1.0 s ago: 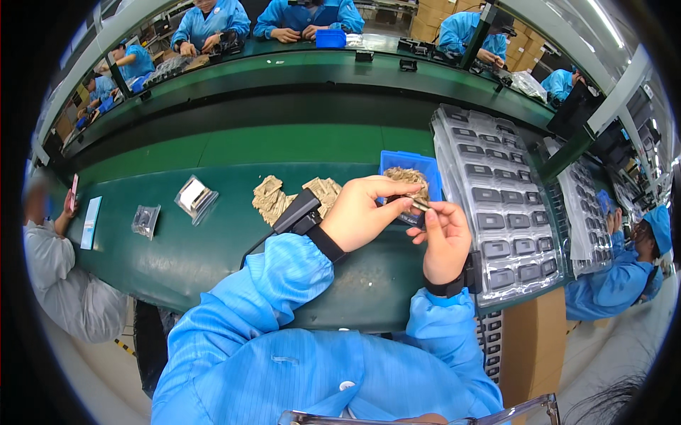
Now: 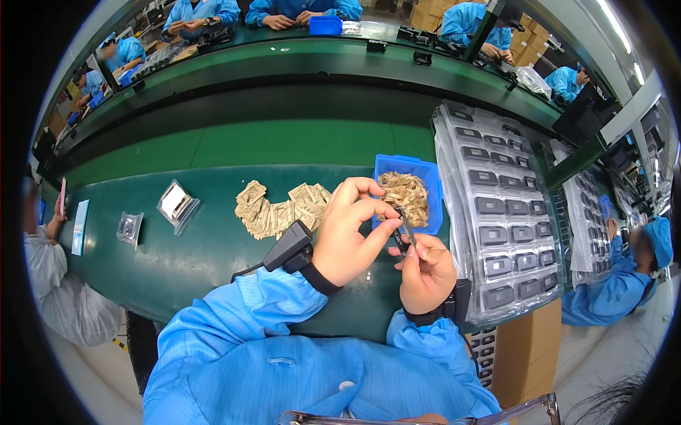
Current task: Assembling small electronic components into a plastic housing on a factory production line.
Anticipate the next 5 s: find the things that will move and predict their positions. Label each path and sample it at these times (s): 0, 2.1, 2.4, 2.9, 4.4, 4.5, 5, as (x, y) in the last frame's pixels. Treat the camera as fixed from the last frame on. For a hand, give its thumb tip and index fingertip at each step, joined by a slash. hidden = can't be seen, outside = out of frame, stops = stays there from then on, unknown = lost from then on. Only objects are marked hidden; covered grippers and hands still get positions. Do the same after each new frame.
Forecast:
black plastic housing: (403, 231) (407, 251) (405, 254) (404, 239) (407, 221) stops
left hand: (389, 223)/(388, 215) (406, 242)/(409, 239) (403, 247)/(393, 242) (400, 226)/(396, 221) (395, 242)/(399, 235) (396, 243)/(399, 235) (377, 207)/(376, 203)
right hand: (405, 251)/(413, 249) (435, 245)/(425, 242) (441, 242)/(425, 241) (413, 241)/(416, 224) (398, 251)/(409, 227) (397, 252)/(408, 228) (404, 249)/(416, 231)

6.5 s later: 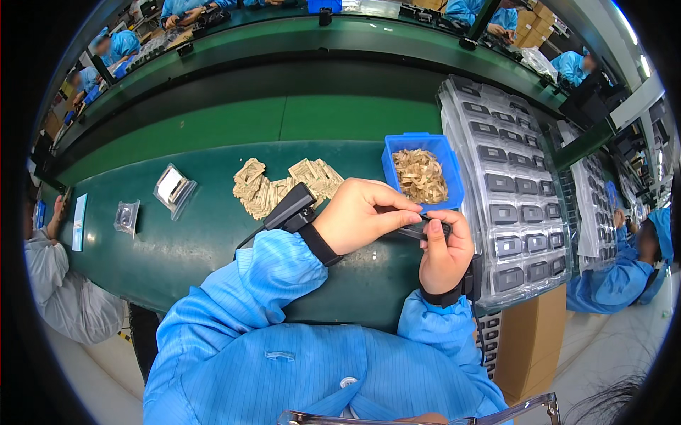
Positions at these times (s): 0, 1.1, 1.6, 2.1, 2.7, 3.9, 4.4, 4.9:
black plastic housing: (421, 226) (386, 317) (518, 110) hidden hidden hidden hidden hidden
black plastic housing: hidden hidden hidden hidden (475, 136) (368, 271) stops
adhesive gasket with tan backing: hidden hidden hidden hidden hidden (394, 216) (371, 227) (388, 221)
left hand: (411, 220)/(415, 211) (396, 299)/(375, 291) (306, 311)/(311, 276) (310, 312)/(313, 279) (282, 224)/(284, 212) (383, 222)/(400, 204) (361, 212)/(366, 200) (371, 232)/(380, 218)
right hand: (432, 221)/(429, 215) (408, 319)/(404, 295) (524, 117)/(524, 109) (521, 121)/(509, 112) (472, 144)/(478, 135) (395, 219)/(388, 202) (377, 227)/(368, 223) (387, 220)/(379, 221)

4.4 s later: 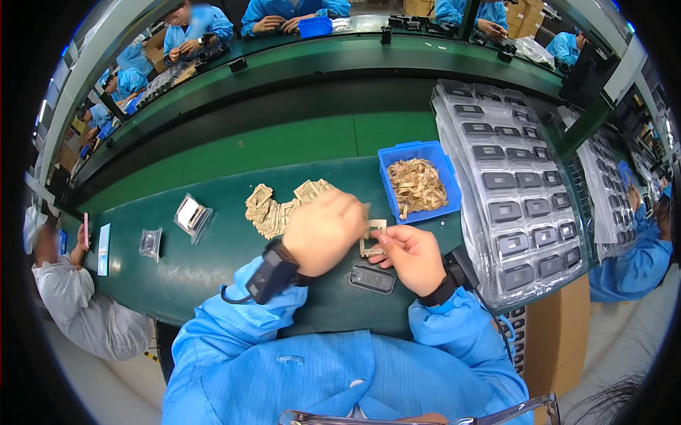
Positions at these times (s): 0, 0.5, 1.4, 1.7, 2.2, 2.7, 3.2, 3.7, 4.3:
adhesive gasket with tan backing: (373, 238) (386, 231) (400, 218) (397, 217) (414, 220) (438, 208) (384, 279) (375, 274) (374, 275)
left hand: (360, 225)/(362, 214) (371, 243)/(377, 229) (369, 244)/(381, 226) (378, 233)/(379, 228) (393, 217)/(392, 212) (415, 192)/(419, 175) (362, 274)/(377, 270) (351, 291)/(367, 259) (358, 295)/(366, 275)
right hand: (379, 238)/(371, 235) (386, 230)/(379, 232) (416, 213)/(402, 218) (395, 234)/(393, 215) (431, 223)/(428, 211) (448, 209)/(449, 198) (403, 284)/(395, 266) (395, 289)/(392, 275) (392, 289)/(388, 276)

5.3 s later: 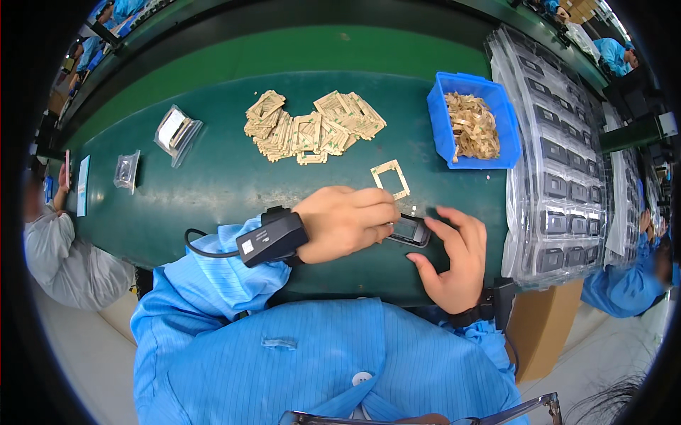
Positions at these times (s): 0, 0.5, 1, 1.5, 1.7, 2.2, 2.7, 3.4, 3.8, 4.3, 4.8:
black plastic housing: (408, 229) (398, 242) (397, 244) (399, 237) (400, 241) (470, 179) (480, 156) (504, 161) (488, 175) (490, 182) (487, 188)
adhesive gasket with tan backing: (406, 227) (402, 234) (404, 228) (429, 207) (441, 198) (474, 169) hidden hidden hidden hidden hidden
left hand: (375, 241)/(390, 230) (386, 243)/(396, 223) (394, 227)/(398, 213) (393, 228)/(401, 210) (396, 226)/(407, 213) (459, 168)/(465, 155) (474, 141)/(473, 132) (457, 118)/(464, 113) (491, 181)/(500, 155) (489, 186)/(499, 173) (486, 182)/(494, 177)
right hand: (421, 249)/(431, 227) (419, 242)/(425, 232) (410, 238)/(418, 225) (412, 234)/(422, 226) (409, 232)/(416, 220) (484, 177)/(481, 160) (467, 183)/(483, 163) (519, 174)/(513, 155) (509, 181)/(501, 172) (508, 192)/(504, 184) (512, 190)/(503, 186)

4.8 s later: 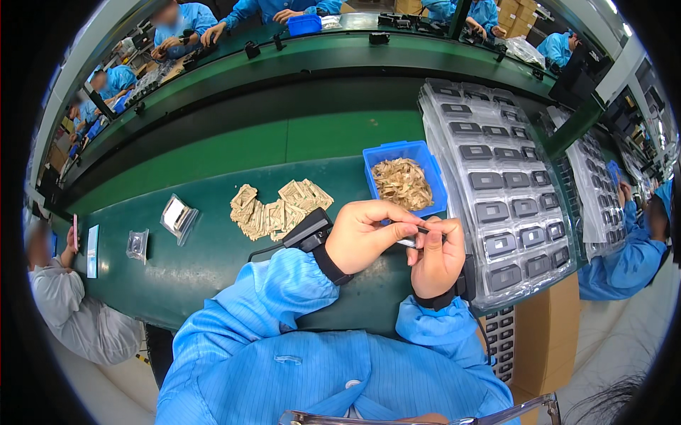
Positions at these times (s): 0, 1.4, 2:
black plastic housing: (411, 234) (403, 211) (404, 202)
left hand: (410, 229)/(417, 222) (393, 205)/(392, 195) (399, 224)/(401, 214)
right hand: (434, 229)/(428, 228) (414, 222)/(417, 205) (403, 232)/(409, 202)

